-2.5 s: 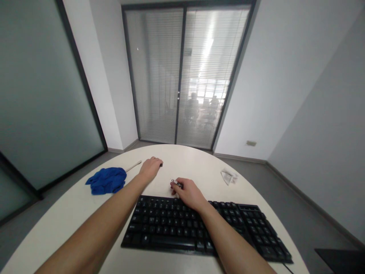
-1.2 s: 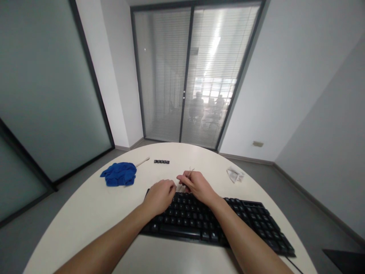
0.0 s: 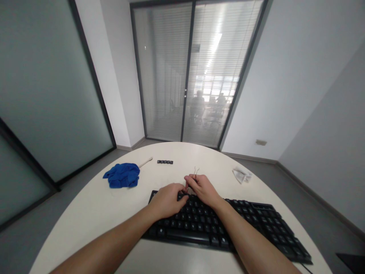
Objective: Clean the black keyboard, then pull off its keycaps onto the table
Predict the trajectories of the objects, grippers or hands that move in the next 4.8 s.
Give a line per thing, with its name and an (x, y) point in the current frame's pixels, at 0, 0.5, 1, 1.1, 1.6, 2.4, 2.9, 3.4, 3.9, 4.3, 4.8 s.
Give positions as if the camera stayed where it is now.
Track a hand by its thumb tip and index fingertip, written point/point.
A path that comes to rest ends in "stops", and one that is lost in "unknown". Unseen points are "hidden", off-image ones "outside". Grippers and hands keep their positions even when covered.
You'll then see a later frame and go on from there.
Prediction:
black keycap: hidden hidden (186, 191) (186, 190) (185, 186) (184, 184) (184, 184) (182, 183) (179, 188) (181, 175) (177, 163)
left hand: (187, 197)/(188, 195) (188, 195)/(189, 195) (186, 190)/(188, 191) (186, 189)/(187, 191) (186, 188)/(188, 189) (185, 186)/(187, 185) (185, 184)/(188, 186) (181, 185)/(184, 181) (178, 189)/(181, 187) (181, 175)/(183, 177) (177, 165)/(179, 165)
right hand: (185, 177)/(186, 189) (188, 173)/(188, 186) (187, 174)/(187, 184) (187, 176)/(187, 185) (188, 174)/(189, 181) (187, 175)/(189, 182) (185, 178)/(186, 186) (191, 171)/(189, 183) stops

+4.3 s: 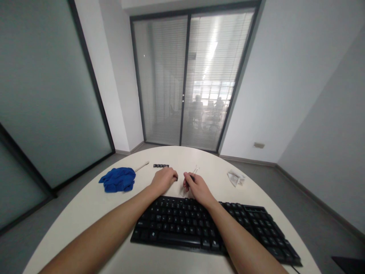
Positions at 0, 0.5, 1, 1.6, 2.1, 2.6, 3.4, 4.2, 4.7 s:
wire keycap puller: (192, 177) (192, 177) (193, 177) (187, 182) (187, 183) (187, 181) (188, 176) stops
black keycap: (175, 178) (172, 167) stops
black keycap: hidden hidden hidden hidden hidden hidden (178, 187) (176, 184) (172, 182)
left hand: (176, 178)/(178, 180) (172, 168)/(174, 168) (172, 172)/(174, 169) (175, 190)/(177, 192) (176, 194)/(180, 195) (181, 200)/(183, 198) (180, 188)/(182, 190) (179, 187)/(181, 185) (176, 183)/(178, 180)
right hand: (184, 172)/(184, 185) (184, 172)/(184, 185) (186, 171)/(185, 185) (177, 184)/(181, 192) (176, 185)/(179, 193) (179, 179)/(182, 190) (183, 176)/(182, 178) stops

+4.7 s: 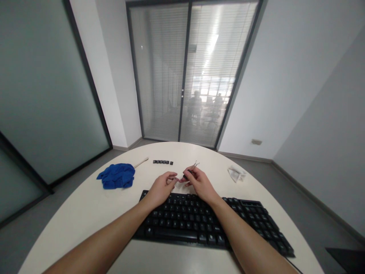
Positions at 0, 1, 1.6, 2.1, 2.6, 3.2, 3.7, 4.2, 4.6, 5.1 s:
wire keycap puller: (190, 172) (190, 173) (190, 173) (191, 174) (191, 172) (185, 176) stops
black keycap: (173, 179) (178, 176) (175, 163) stops
left hand: (177, 180)/(179, 177) (176, 178)/(179, 177) (174, 165)/(176, 164) (175, 163)/(176, 163) (174, 171)/(176, 167) (172, 189)/(175, 191) (178, 192)/(180, 195) (178, 193)/(180, 195) (179, 193)/(181, 196) (181, 194)/(182, 195)
right hand: (185, 172)/(185, 174) (187, 170)/(186, 174) (187, 169)/(186, 174) (186, 170)/(187, 174) (188, 169)/(186, 174) (181, 178)/(182, 183) (183, 179)/(185, 183) (181, 183)/(181, 188) (181, 180)/(182, 185) (183, 177)/(184, 184)

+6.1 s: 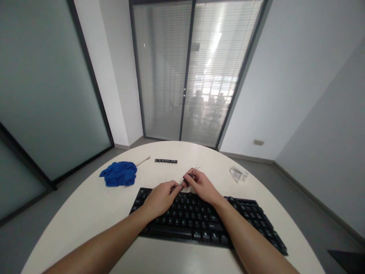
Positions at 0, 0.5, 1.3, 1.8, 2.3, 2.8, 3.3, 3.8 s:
wire keycap puller: (190, 175) (191, 174) (191, 175) (190, 176) (191, 175) (192, 174) (193, 174) (199, 170)
black keycap: (180, 187) (180, 185) (177, 184) (178, 182) (172, 181) (171, 183) (176, 183) (183, 168)
left hand: (182, 186)/(182, 191) (181, 187)/(183, 187) (179, 185)/(180, 189) (178, 184)/(184, 181) (174, 183)/(175, 176) (170, 185)/(177, 182) (173, 182)/(180, 183) (182, 169)/(184, 169)
right hand: (185, 175)/(185, 180) (186, 173)/(186, 176) (186, 174)/(185, 179) (184, 178)/(182, 181) (184, 175)/(184, 179) (186, 173)/(186, 177) (187, 172)/(187, 176) (195, 166)/(195, 173)

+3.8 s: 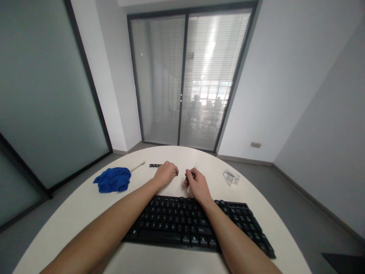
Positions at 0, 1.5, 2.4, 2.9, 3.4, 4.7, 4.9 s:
wire keycap puller: (191, 174) (184, 178) (185, 179) (182, 181) (184, 179) stops
black keyboard: (196, 225) (192, 223) (189, 219) stops
left hand: (176, 174)/(178, 174) (173, 192)/(174, 194) (175, 196)/(178, 195) (174, 197)/(177, 194) (178, 197)/(181, 195) (177, 190)/(180, 188) (176, 189)/(179, 189)
right hand: (187, 170)/(187, 177) (178, 177)/(180, 185) (178, 182)/(179, 187) (175, 186)/(176, 190) (178, 180)/(180, 185) (181, 175)/(182, 181) (180, 177)/(181, 182)

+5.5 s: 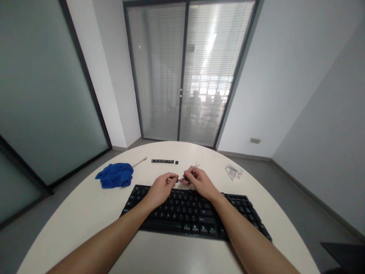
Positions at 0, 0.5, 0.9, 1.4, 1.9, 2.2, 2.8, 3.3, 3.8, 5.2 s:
wire keycap puller: (190, 174) (190, 176) (189, 176) (190, 171) (185, 161) (183, 158) (182, 158) (184, 158) (200, 175) (198, 178)
black keycap: (177, 180) (179, 177) (178, 179) (185, 172) (181, 164) (180, 162) stops
left hand: (178, 178)/(180, 178) (178, 177)/(174, 171) (178, 177)/(174, 172) (179, 189)/(180, 191) (179, 189)/(180, 191) (179, 189)/(180, 190) (178, 188)/(180, 190) (184, 192)/(183, 191) stops
right hand: (185, 171)/(185, 177) (182, 176)/(177, 174) (181, 179)/(177, 175) (188, 173)/(186, 171) (185, 166)/(184, 165) (183, 164)/(182, 162) (182, 162)/(181, 161) (182, 159)/(184, 159) (195, 167)/(194, 177) (191, 176)/(191, 186)

